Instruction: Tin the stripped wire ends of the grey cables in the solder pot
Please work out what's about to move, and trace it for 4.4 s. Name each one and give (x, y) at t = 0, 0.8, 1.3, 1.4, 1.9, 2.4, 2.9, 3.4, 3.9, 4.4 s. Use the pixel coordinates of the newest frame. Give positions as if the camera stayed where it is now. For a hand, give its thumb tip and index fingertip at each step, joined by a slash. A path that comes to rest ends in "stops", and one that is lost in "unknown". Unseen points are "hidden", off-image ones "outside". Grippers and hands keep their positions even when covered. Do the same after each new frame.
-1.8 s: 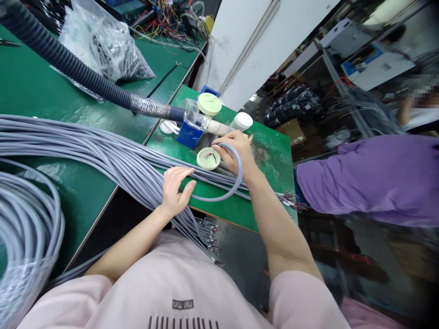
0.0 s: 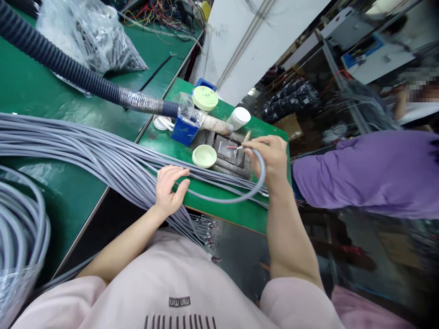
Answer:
grey cable with stripped wire ends: (240, 199) (217, 247) (218, 257) (218, 258) (222, 247) hidden hidden hidden hidden hidden
grey cable with stripped wire ends: hidden hidden hidden hidden (237, 192) (251, 222) (236, 230) (234, 234) (226, 230) (227, 229)
left hand: (188, 182)/(190, 173) (226, 220)/(228, 228) (225, 222)/(223, 236) (224, 221)/(221, 238) (223, 198)/(225, 189) (228, 215)/(224, 214) (227, 212)/(222, 208) (231, 203)/(223, 199) (231, 212)/(232, 209) (221, 198)/(216, 193)
right hand: (243, 151)/(240, 147) (218, 246)/(208, 245) (216, 247)/(206, 247) (216, 247)/(206, 247) (256, 264)/(244, 250) (289, 231)/(279, 210) (235, 231)/(222, 225) (230, 233)/(216, 227) (223, 232)/(212, 229) (224, 230)/(212, 226)

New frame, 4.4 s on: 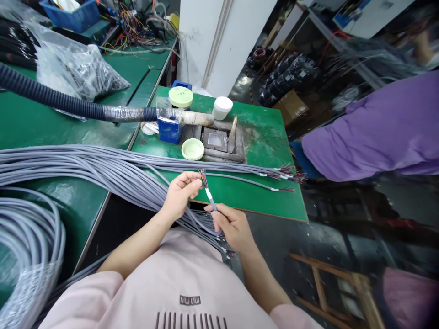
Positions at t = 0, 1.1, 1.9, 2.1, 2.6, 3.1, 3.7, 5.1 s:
grey cable with stripped wire ends: (215, 209) (226, 216) (216, 203) (213, 190) (211, 187) (218, 181) (219, 178) (215, 182)
left hand: (202, 180)/(200, 178) (213, 183)/(209, 185) (197, 176)/(196, 175) (193, 182)/(197, 181) (191, 183)/(196, 183) stops
right hand: (213, 211)/(203, 210) (215, 184)/(210, 186) (204, 151)/(211, 162) (199, 141)/(206, 151) (191, 149)/(194, 154) (208, 137)/(213, 144) (220, 139)/(223, 144) (201, 142)/(206, 148)

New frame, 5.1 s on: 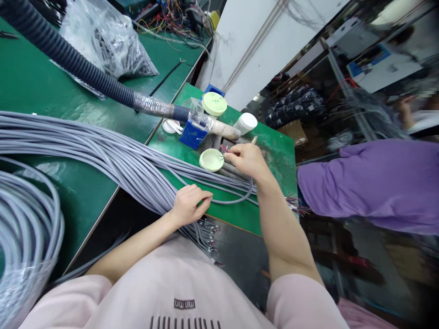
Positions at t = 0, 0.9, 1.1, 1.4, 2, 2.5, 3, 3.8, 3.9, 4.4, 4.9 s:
grey cable with stripped wire ends: (235, 201) (234, 197) (234, 196) (239, 211) (239, 239) (239, 247) (243, 258) (232, 255) (234, 256) (231, 253) (244, 237)
left hand: (210, 198)/(213, 198) (210, 198)/(213, 197) (210, 198)/(213, 197) (211, 197)/(214, 196) (228, 189)/(223, 185) (239, 201)/(244, 199) (248, 225)/(245, 227) (233, 221)/(230, 224) (233, 221)/(231, 224) (224, 206)/(225, 209) (219, 198)/(221, 191)
right hand: (225, 155)/(228, 162) (237, 156)/(239, 161) (239, 156)/(240, 162) (244, 162)/(248, 172) (232, 193)/(225, 188) (239, 203)/(235, 178) (240, 200)/(236, 210) (246, 189)/(243, 200) (235, 199)/(237, 208) (239, 201)/(234, 205) (242, 192)/(235, 182)

